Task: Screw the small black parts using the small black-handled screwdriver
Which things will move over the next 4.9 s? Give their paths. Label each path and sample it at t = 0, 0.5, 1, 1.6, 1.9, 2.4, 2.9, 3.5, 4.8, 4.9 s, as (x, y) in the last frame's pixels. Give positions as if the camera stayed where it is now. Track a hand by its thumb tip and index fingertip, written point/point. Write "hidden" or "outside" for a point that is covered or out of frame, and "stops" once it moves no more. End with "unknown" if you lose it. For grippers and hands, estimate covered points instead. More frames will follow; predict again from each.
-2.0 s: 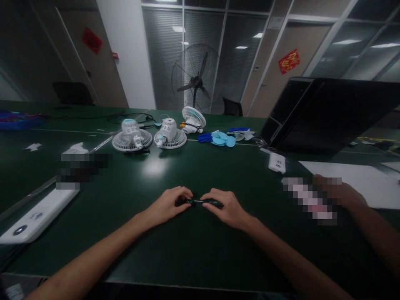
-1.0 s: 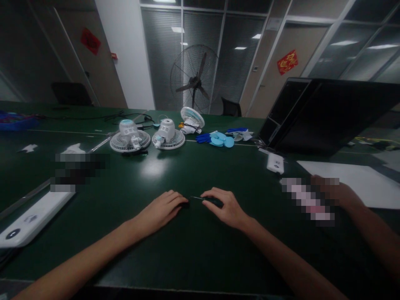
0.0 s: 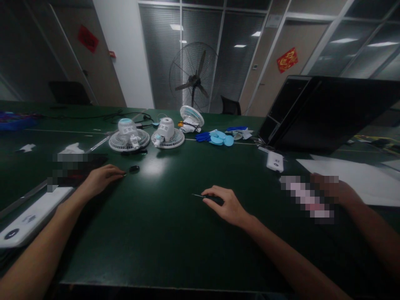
small black part: (134, 169) (134, 169) (134, 169) (134, 169) (134, 169) (165, 187) (183, 203) (184, 207) (139, 169) (139, 169)
left hand: (123, 177)/(124, 175) (127, 168)/(123, 167) (134, 168)/(134, 165) (134, 169)/(134, 167) (133, 168)/(133, 166) (164, 190)/(166, 186) (188, 209)/(190, 206) (182, 213)/(188, 208) (134, 166)/(133, 164) (136, 167)/(136, 163)

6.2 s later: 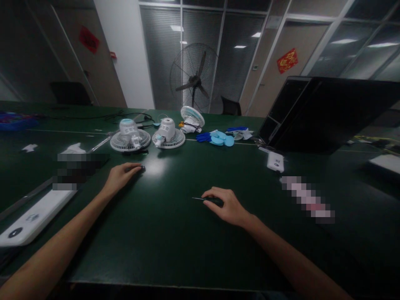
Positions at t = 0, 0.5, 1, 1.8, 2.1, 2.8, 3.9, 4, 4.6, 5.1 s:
small black part: (142, 169) (173, 192) (184, 203) (171, 187) (157, 181) (155, 180) (146, 170) (138, 166) (135, 164) (135, 164)
left hand: (141, 169)/(142, 166) (173, 194)/(176, 192) (190, 208)/(192, 204) (164, 190)/(172, 188) (152, 180)/(158, 178) (149, 178)/(149, 177) (142, 173)/(145, 169) (136, 169)/(137, 165) (132, 167)/(133, 164) (133, 166)/(133, 163)

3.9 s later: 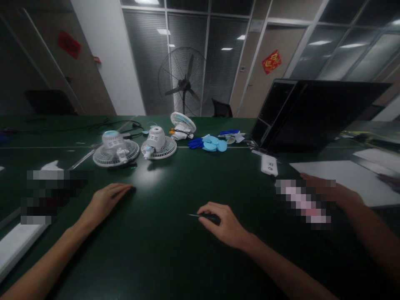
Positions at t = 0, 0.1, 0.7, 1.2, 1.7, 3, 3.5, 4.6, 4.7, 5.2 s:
small black-handled screwdriver: (207, 217) (207, 217) (208, 217) (207, 216) (207, 217) (207, 221) (207, 223) (216, 203) stops
small black part: (133, 188) (125, 184) (120, 183) (120, 183) (119, 184) (182, 222) (180, 220) (114, 185) stops
left hand: (129, 193)/(133, 187) (121, 189)/(124, 183) (117, 188)/(119, 182) (118, 186)/(119, 181) (117, 183)/(118, 181) (183, 228)/(193, 217) (182, 226)/(191, 213) (114, 190)/(118, 176) (111, 187)/(113, 174) (109, 186)/(108, 183)
right hand: (202, 220)/(199, 217) (202, 220)/(198, 216) (202, 220)/(199, 217) (201, 220)/(198, 217) (201, 220)/(199, 218) (203, 225)/(201, 224) (203, 227)/(201, 228) (211, 204)/(207, 204) stops

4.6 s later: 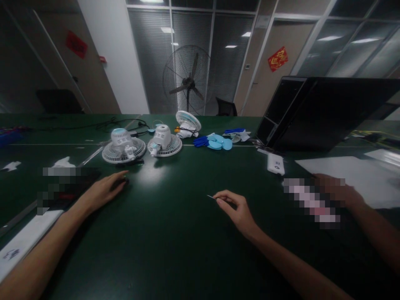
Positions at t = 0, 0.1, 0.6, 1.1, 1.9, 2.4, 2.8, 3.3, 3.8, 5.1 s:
small black-handled screwdriver: (223, 199) (223, 199) (223, 200) (223, 200) (222, 201) (222, 201) (222, 201) (221, 201) (221, 202) (212, 217)
small black part: (124, 180) (125, 181) (125, 181) (125, 181) (125, 181) (125, 181) (125, 181) (125, 181) (125, 181) (188, 220)
left hand: (123, 185)/(126, 172) (120, 182)/(122, 170) (118, 182)/(117, 179) (120, 178)/(117, 176) (127, 179)/(125, 177) (126, 181)/(126, 178) (125, 182)/(125, 179) (126, 182)/(125, 179) (124, 182)/(123, 179) (195, 224)/(197, 222)
right hand: (219, 200)/(214, 200) (219, 200)/(214, 200) (218, 201)/(214, 201) (217, 201)/(213, 201) (217, 201)/(213, 202) (217, 201)/(213, 201) (217, 201)/(212, 201) (217, 202)/(212, 202) (216, 202)/(211, 201) (208, 220)/(205, 220)

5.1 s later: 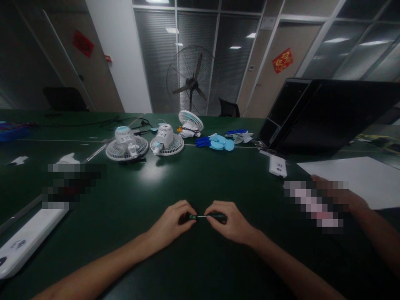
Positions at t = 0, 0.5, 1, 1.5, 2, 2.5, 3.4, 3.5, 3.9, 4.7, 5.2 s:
small black part: (188, 217) (192, 219) (131, 171) (124, 172) (124, 172) (124, 172) (124, 172) (124, 172) (149, 178) (185, 215) (186, 217)
left hand: (195, 222)/(197, 220) (193, 224)/(198, 221) (134, 174)/(134, 171) (123, 176)/(119, 170) (116, 181)/(115, 178) (126, 173)/(122, 173) (123, 171)/(122, 172) (124, 171)/(123, 171) (148, 180)/(149, 177) (192, 219)/(195, 216) (193, 223)/(197, 220)

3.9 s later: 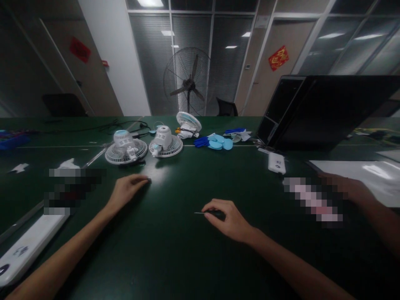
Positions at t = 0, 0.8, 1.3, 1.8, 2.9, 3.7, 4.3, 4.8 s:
small black part: (148, 180) (184, 215) (185, 218) (176, 211) (125, 175) stops
left hand: (147, 182)/(149, 179) (192, 219)/(195, 216) (193, 223)/(197, 220) (170, 211)/(178, 209) (116, 182)/(115, 181) (122, 175)/(119, 173) (125, 175)/(125, 172) (125, 176)/(124, 174)

